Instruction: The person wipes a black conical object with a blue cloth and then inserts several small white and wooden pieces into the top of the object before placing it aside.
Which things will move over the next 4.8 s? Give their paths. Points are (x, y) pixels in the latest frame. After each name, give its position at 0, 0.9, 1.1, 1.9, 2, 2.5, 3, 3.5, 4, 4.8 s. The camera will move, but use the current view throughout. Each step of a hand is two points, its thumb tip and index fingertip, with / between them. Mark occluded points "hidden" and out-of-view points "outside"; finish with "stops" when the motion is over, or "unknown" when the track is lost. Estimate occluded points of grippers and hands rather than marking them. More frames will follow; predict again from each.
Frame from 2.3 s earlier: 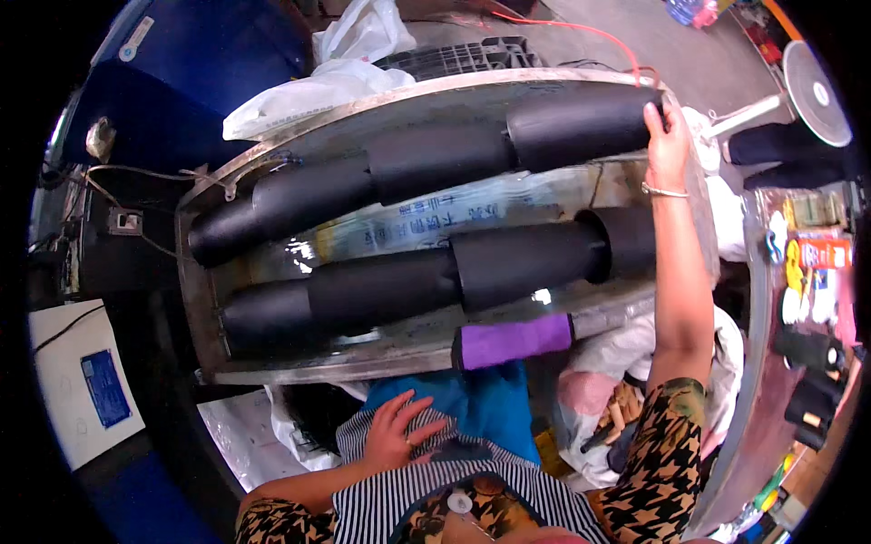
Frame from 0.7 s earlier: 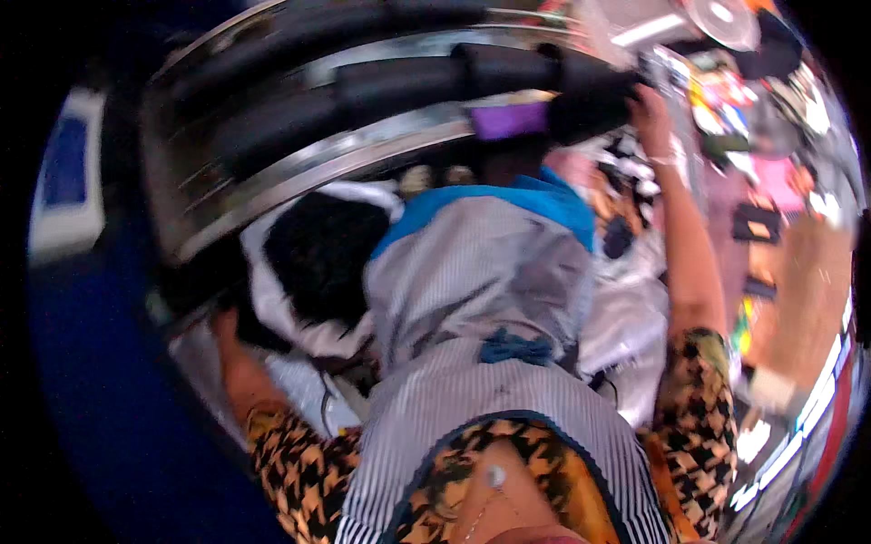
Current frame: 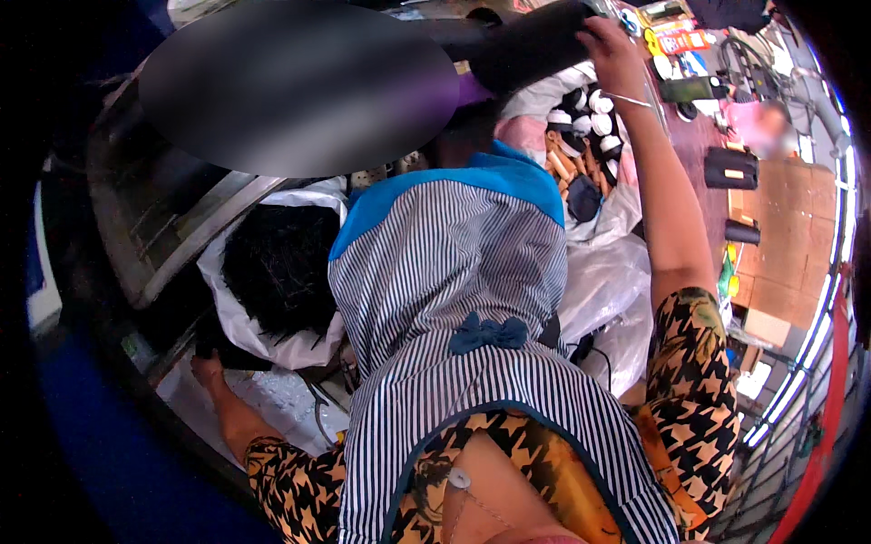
black conical jug body: (533, 46) (589, 170) (586, 161) (606, 168) stops
black conical jug body: (234, 345) hidden hidden (296, 257) (292, 251) (298, 287) (288, 256) outside outside outside
black conical jug body: outside outside outside outside outside outside outside outside (334, 2) outside
left hand: (216, 349)/(201, 352) (235, 293)/(218, 287) (304, 285)/(289, 264) (237, 247)/(254, 236) (236, 249)/(253, 238) (248, 276)/(263, 268) (231, 261)/(248, 248) outside outside outside
right hand: (576, 36)/(580, 23) (636, 157)/(640, 156) (637, 159)/(645, 154) (356, 305)/(327, 274) (345, 306)/(309, 272) (336, 338)/(305, 309) (442, 235)/(434, 205) (405, 245)/(393, 210) (404, 234)/(401, 200) (410, 237)/(407, 211)

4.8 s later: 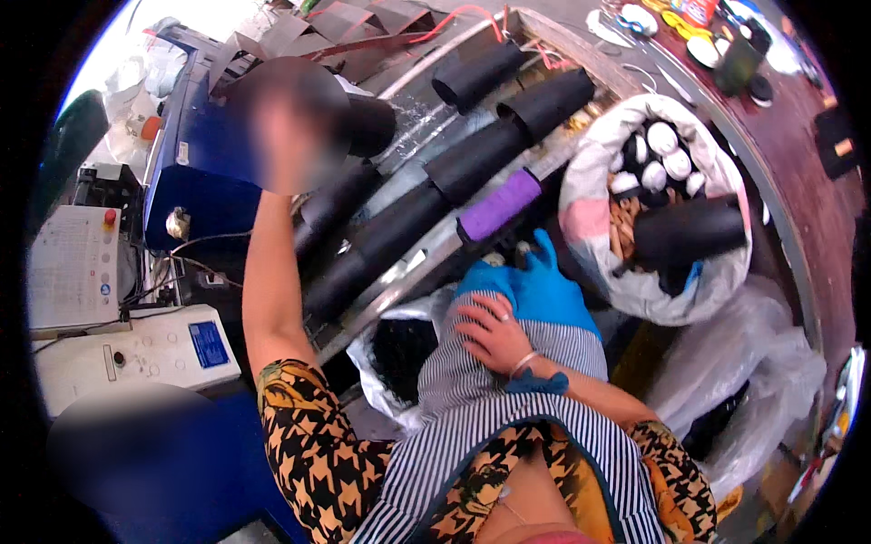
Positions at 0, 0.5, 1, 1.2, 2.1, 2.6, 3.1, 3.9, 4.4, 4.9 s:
black conical jug body: (357, 125) (388, 266) (387, 266) (393, 257) (548, 243) (575, 304) (544, 212) (556, 312) (560, 328) (559, 327)
blue and grey cloth: (678, 277) (678, 277) (703, 270) (710, 273) (629, 291) (614, 299) (643, 238) (694, 275) (685, 282) (685, 282)
left hand: (329, 122)/(302, 107) (376, 264)/(353, 247) (374, 225)/(351, 206) (374, 218)/(358, 210) (545, 390)/(535, 389) (528, 356)/(535, 345) (472, 252)/(477, 245) (509, 323)/(504, 304) (510, 363)/(507, 337) (506, 347)/(505, 320)
right hand: (470, 344)/(461, 327) (611, 279)/(621, 269) (731, 262)/(720, 256) (745, 277)/(728, 265) (602, 314)/(625, 288) (618, 327)/(600, 262) (599, 273)/(622, 234) (684, 282)/(691, 266) (613, 238)/(621, 232) (649, 281)/(660, 263)

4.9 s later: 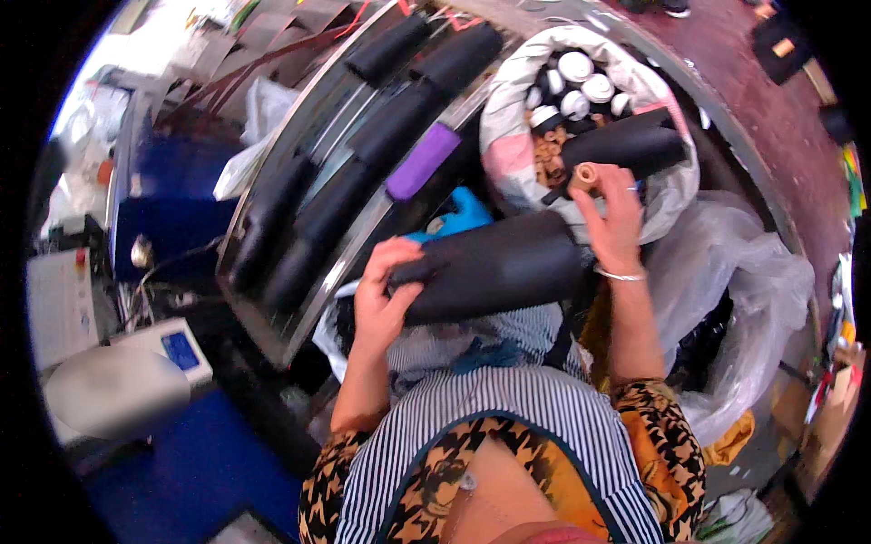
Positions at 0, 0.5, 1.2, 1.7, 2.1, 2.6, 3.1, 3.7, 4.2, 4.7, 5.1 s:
black conical jug body: (493, 267) (503, 315) (462, 239) (436, 210) (425, 202) (428, 217) (431, 216) (464, 182) (518, 139) (599, 155) (468, 223)
wooden handle piece: (585, 177) (518, 293) (382, 224) (386, 231) hidden hidden hidden hidden hidden hidden hidden
white and black stopper lid: hidden hidden hidden hidden (517, 210) (478, 240) (489, 242) hidden hidden hidden hidden
left hand: (426, 287)/(417, 259) (476, 315)/(466, 286) (380, 258)/(384, 245) (403, 242)/(409, 245) (403, 235)/(410, 228) (402, 254)/(407, 249) (432, 260)/(437, 253) (501, 236)/(491, 220) (547, 251)/(522, 222) (599, 266)/(587, 230) (434, 281)/(417, 243)
right hand: (572, 196)/(579, 175) (527, 306)/(521, 275) (570, 129)/(573, 125) (568, 109)/(569, 109) (562, 203)/(557, 198) (514, 235)/(500, 197) (509, 260)/(478, 226) (581, 234)/(595, 190) (645, 229)/(627, 236) (653, 287)/(601, 270) (575, 311)/(569, 311)

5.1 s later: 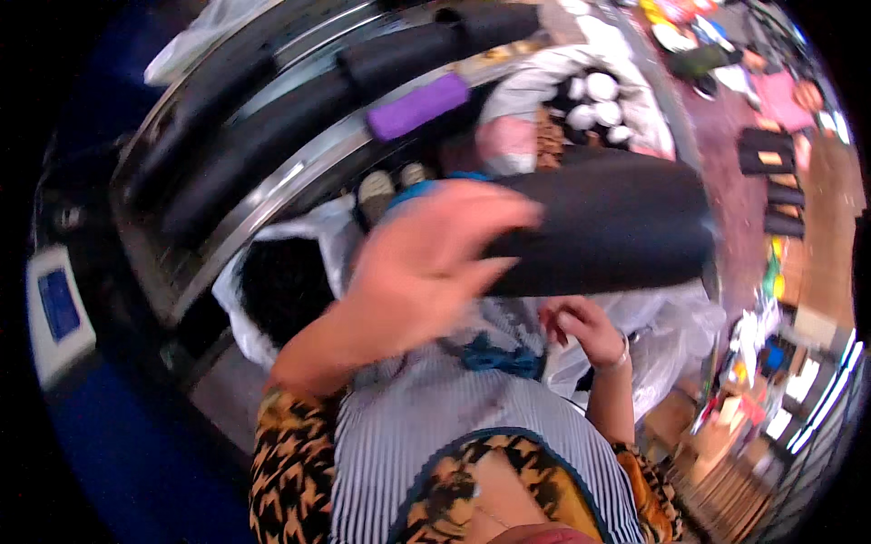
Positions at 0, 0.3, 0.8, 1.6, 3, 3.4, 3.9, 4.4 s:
black conical jug body: (599, 224) (497, 221) (522, 179) (624, 344) (507, 296) (515, 290) (597, 311) (589, 345)
wooden handle piece: hidden hidden hidden (683, 318) (484, 265) (486, 266) (594, 278) (550, 330)
round black base cap: hidden hidden hidden hidden hidden hidden (649, 336) (646, 291)
left hand: (502, 265)/(528, 222) (371, 281)/(365, 253) (399, 258)/(393, 219) (542, 308)/(552, 272) (421, 274)/(418, 235) (413, 271)/(411, 235) (497, 273)/(492, 235) (364, 274)/(363, 217)
right hand: (560, 310)/(548, 307) (580, 172)/(585, 166) (539, 121)/(537, 119) (634, 306)/(653, 280) (586, 331)/(587, 338) (561, 342)/(558, 344) (679, 347)/(669, 327) (626, 340)/(648, 283)

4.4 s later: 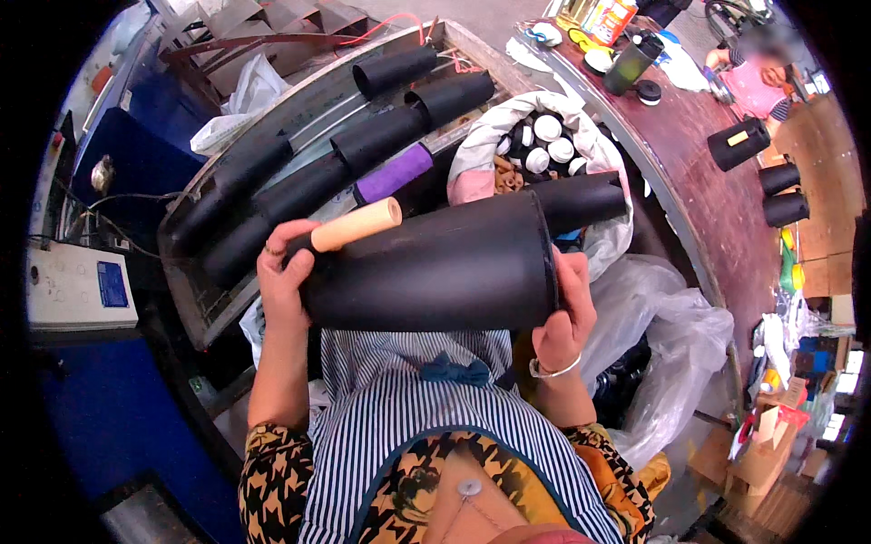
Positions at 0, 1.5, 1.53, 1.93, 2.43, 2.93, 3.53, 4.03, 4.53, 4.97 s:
black conical jug body: (577, 201) (577, 201) (577, 201) (577, 201) (577, 201) (505, 195) (466, 265) (469, 279) (516, 295) (493, 299)
black conical jug body: (430, 265) (608, 273) (637, 265) (733, 220) (761, 177) stops
wooden handle piece: (357, 224) hidden hidden (731, 241) (754, 167) stops
round black base cap: (550, 258) (550, 313) (580, 297) (696, 228) hidden hidden hidden hidden hidden hidden
wooden handle piece: hidden hidden hidden hidden hidden hidden hidden hidden (548, 286) (526, 327)
left hand: (311, 252)/(319, 226) (539, 273)/(558, 244) (526, 266)/(539, 233) (473, 306)/(484, 288) (494, 232)/(498, 210) (487, 195)/(488, 177) (418, 292)/(420, 269) (414, 288)/(411, 264) (500, 294)/(497, 265) (497, 344)/(501, 313)
right hand: (544, 309)/(551, 251) (657, 300)/(652, 293) (680, 299)/(674, 290) (750, 228)/(740, 228) (582, 217)/(593, 203) (478, 249)/(470, 236) (552, 202)/(558, 196) (546, 206)/(553, 195) (550, 298)/(558, 272) (523, 336)/(518, 319)

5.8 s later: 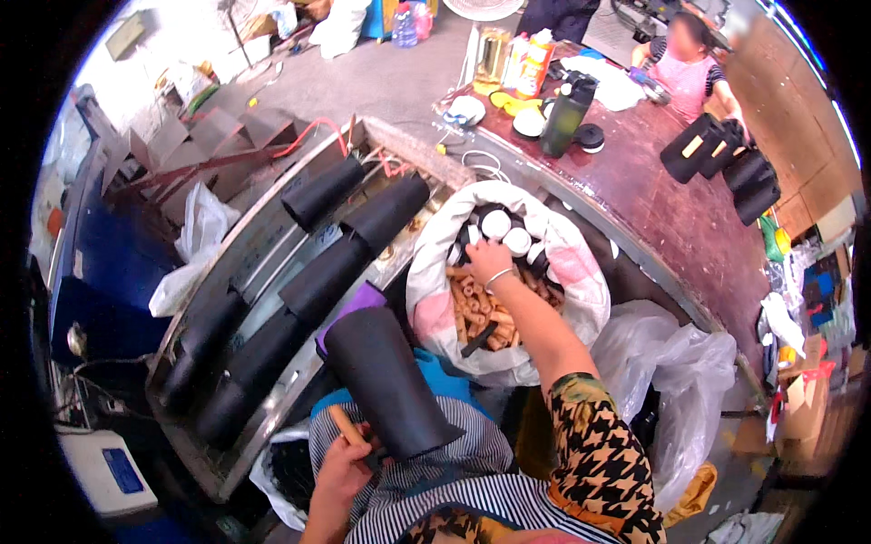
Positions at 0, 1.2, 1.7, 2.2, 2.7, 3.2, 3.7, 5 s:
black conical jug body: (385, 381) (463, 405) (444, 385) (419, 387) (566, 425) (501, 444) (547, 466) (471, 479)
wooden handle piece: (347, 426) (417, 424) (417, 409) (393, 419) (453, 417) (409, 435) (483, 434) (492, 501)
white and black stopper lid: (472, 239) (525, 409) (521, 361) (496, 364) hidden hidden hidden hidden
round black base cap: hidden hidden hidden hidden hidden hidden (651, 422) (523, 395)
left hand: (368, 448)/(366, 430) (443, 418)/(460, 408) (452, 398)/(459, 392) (434, 414)/(423, 406) (443, 436)/(436, 415) (397, 460)/(399, 437) (449, 463)/(446, 445) (456, 540)/(468, 539)
right hand: (468, 268)/(474, 252) (541, 432)/(531, 400) (514, 384)/(547, 321) (481, 395)/(499, 355) (629, 402)/(632, 397) (601, 421)/(599, 404) (659, 427)/(670, 410) (534, 376)/(501, 365)

